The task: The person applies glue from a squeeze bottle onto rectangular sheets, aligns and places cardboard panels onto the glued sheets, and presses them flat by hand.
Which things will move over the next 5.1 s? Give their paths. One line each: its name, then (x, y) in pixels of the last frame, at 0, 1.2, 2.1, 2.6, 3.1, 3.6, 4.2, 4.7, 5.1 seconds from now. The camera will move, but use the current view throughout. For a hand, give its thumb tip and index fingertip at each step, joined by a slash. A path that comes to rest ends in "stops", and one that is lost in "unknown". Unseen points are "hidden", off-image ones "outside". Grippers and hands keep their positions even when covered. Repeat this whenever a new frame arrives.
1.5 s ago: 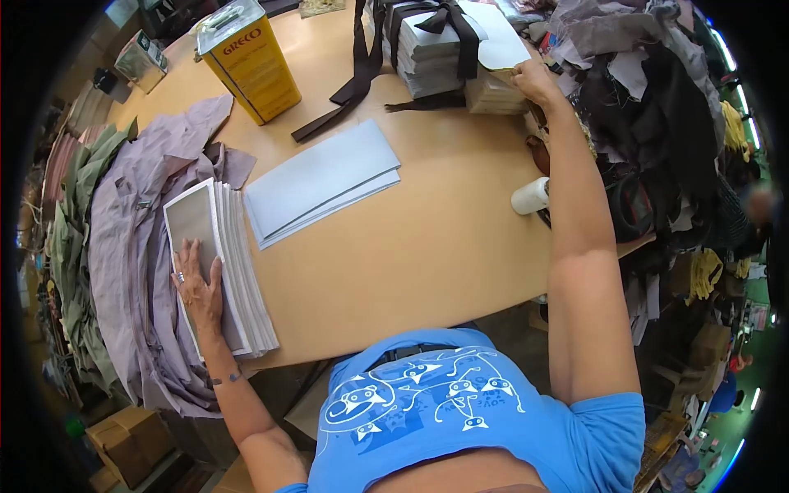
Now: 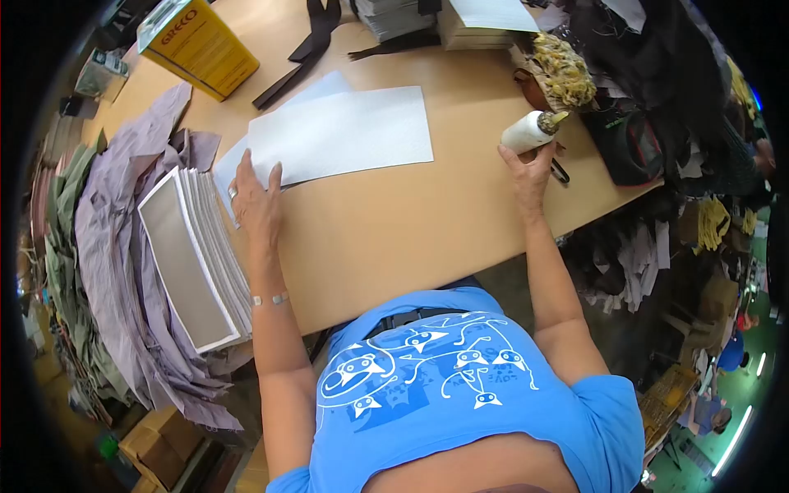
white glue squeeze bottle: (528, 132) (585, 133) (586, 154) (578, 139) (586, 135) (588, 141) (578, 140) (578, 156) (596, 162)
white rectangular sheet: (341, 133) (381, 223) stops
left hand: (275, 172)/(247, 153) (565, 103)/(581, 59) stops
right hand: (502, 145)/(538, 124) (573, 141)/(602, 127) (605, 150)/(577, 142) (572, 143)/(590, 127) (577, 144)/(600, 130) (583, 146)/(590, 125) (590, 141)/(566, 130) (593, 157)/(564, 145) (584, 179)/(601, 146)

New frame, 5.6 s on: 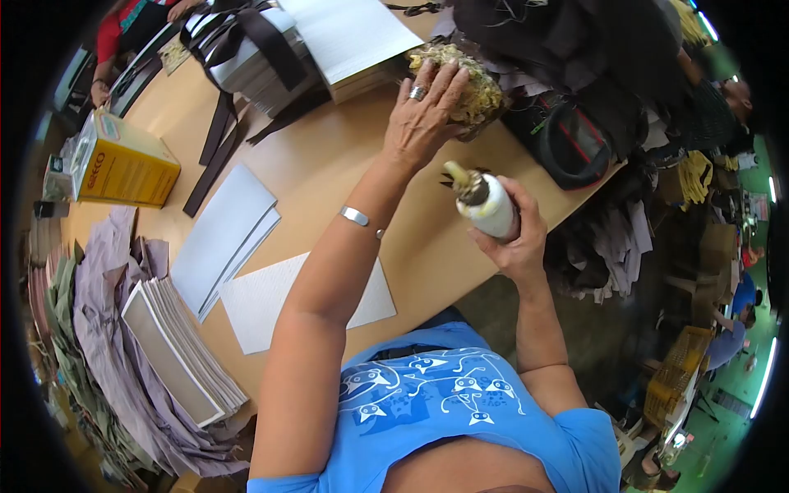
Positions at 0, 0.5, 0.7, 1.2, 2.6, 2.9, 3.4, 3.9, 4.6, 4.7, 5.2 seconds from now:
white glue squeeze bottle: (487, 205) (445, 206) (408, 174) (397, 165) stops
white rectangular sheet: (308, 299) (308, 299) (308, 299) (307, 300) (289, 300) (289, 300) (289, 300) (289, 300) (289, 300) (302, 299) (315, 294)
pale blue panel with gray-brown reverse: (222, 232) (222, 232) (222, 232) (222, 232) (226, 220) (221, 214) (219, 237) (273, 274) (318, 279) (317, 277) (317, 291)
left hand: (459, 129)/(462, 71) (315, 171)/(312, 174) (245, 253)/(237, 246) (268, 312)/(239, 290) (188, 265)/(194, 263) (181, 271)/(190, 270) (189, 282)/(197, 280) (288, 333)/(276, 318) (272, 314)/(256, 293) (277, 319)/(259, 298) (244, 314)/(236, 304)
right hand: (472, 229)/(501, 180) (427, 224)/(445, 186) (389, 193)/(410, 157) (382, 238)/(398, 196) (241, 264)/(239, 238) (241, 229)/(244, 210) (234, 198)/(238, 174) (291, 218)/(293, 213) (350, 243)/(344, 216) (348, 231)/(341, 204) (363, 261)/(354, 223)

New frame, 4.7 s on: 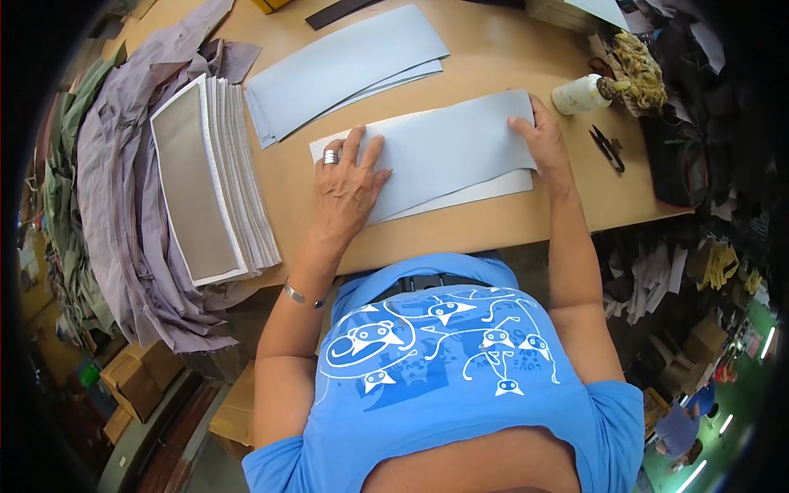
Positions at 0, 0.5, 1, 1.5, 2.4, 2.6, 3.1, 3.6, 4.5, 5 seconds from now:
white glue squeeze bottle: (579, 95) (579, 95) (581, 94) (573, 106) (582, 132) (585, 132) (580, 124) (578, 121) (570, 119) (571, 119)
pale blue panel with gray-brown reverse: (432, 152) (424, 166) (431, 164) stops
left hand: (383, 172)/(377, 137) (337, 152)/(334, 136) (349, 159)/(348, 138) (344, 155)/(347, 139) (353, 162)/(354, 141) (354, 163)/(360, 141) stops
right hand: (510, 120)/(508, 95) (510, 155)/(516, 117) (568, 102)/(603, 98) (572, 128)/(587, 100) (598, 138)/(602, 122) (603, 134)/(606, 121) (589, 132)/(602, 112) (584, 127)/(598, 110) (577, 126)/(591, 108) (577, 127)/(591, 107)

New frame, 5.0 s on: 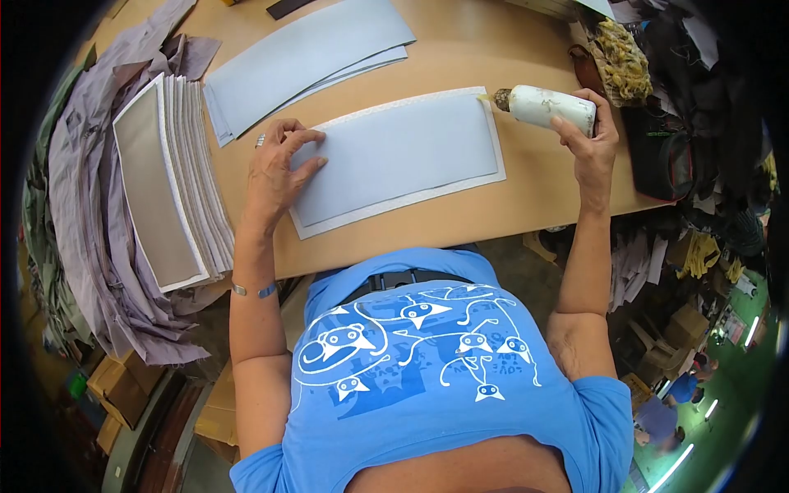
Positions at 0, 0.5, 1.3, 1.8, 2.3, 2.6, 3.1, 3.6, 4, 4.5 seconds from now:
white glue squeeze bottle: (547, 108) (550, 113) (546, 109) (549, 118) (555, 146) (555, 158) (555, 186) (553, 206) (530, 219) (522, 223)
right hand: (553, 117)/(569, 95) (556, 120)/(572, 98) (554, 117)/(569, 96) (555, 123)/(569, 102) (561, 153)/(576, 130) (561, 167)/(578, 144) (560, 198)/(580, 176) (556, 218)/(579, 200) (529, 232)/(558, 218) (520, 236)/(551, 222)

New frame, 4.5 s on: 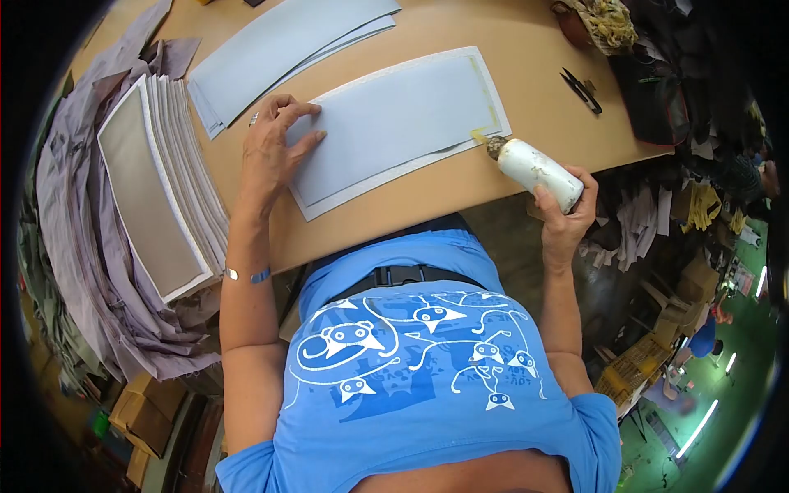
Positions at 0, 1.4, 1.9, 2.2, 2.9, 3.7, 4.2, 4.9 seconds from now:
white glue squeeze bottle: (536, 173) (410, 197) (373, 208) (465, 187) (536, 94) (507, 96) (491, 97) (380, 123)
pale blue panel with gray-brown reverse: (396, 126) (383, 127) (383, 127) (385, 127) (396, 126) (390, 126) (385, 128) (379, 130)
left hand: (317, 135)/(313, 110) (322, 133)/(315, 107) (319, 131)/(315, 109) (321, 131)/(316, 108) (326, 132)/(311, 117) (297, 155)/(306, 135) (295, 158)/(294, 146) (295, 161)/(289, 148)
right hand: (537, 186)/(565, 168) (415, 220)/(437, 177) (383, 228)/(394, 187) (465, 206)/(497, 170) (545, 99)/(564, 98) (507, 105)/(535, 95) (487, 110)/(519, 96) (380, 139)/(408, 100)

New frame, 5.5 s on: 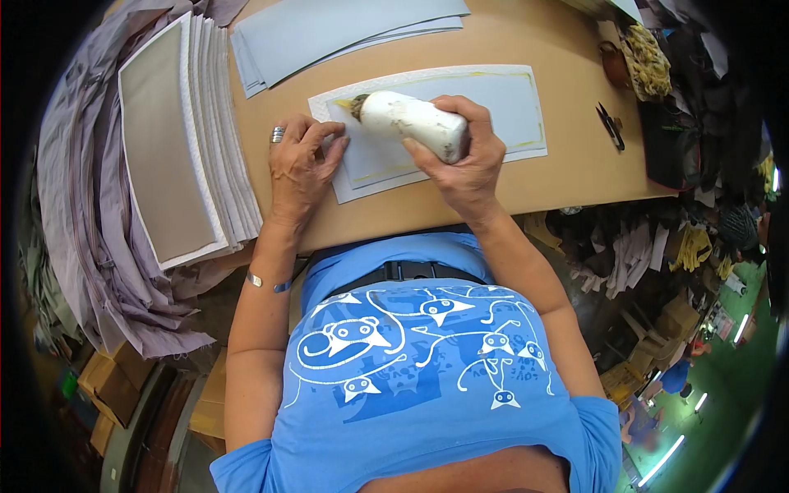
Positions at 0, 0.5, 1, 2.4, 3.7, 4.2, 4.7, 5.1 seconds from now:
white glue squeeze bottle: (409, 122) (469, 119) (404, 113) (416, 154) (588, 130) (597, 120) (605, 125) (605, 125)
pale blue panel with gray-brown reverse: (433, 127) (433, 127) (434, 127) (435, 125) (446, 120) (450, 119) (450, 120) (460, 116)
left hand: (342, 140)/(339, 131) (342, 140)/(338, 131) (343, 138)/(315, 105) (316, 132)/(317, 106) (338, 131)/(324, 101) (325, 147)/(314, 117) (344, 179)/(347, 170) (349, 164)/(352, 153)
right hand: (406, 140)/(439, 104) (467, 133)/(501, 106) (402, 130)/(431, 87) (419, 172)/(439, 126) (595, 149)/(608, 141) (575, 149)/(592, 137) (551, 150)/(557, 136) (547, 157)/(559, 135)

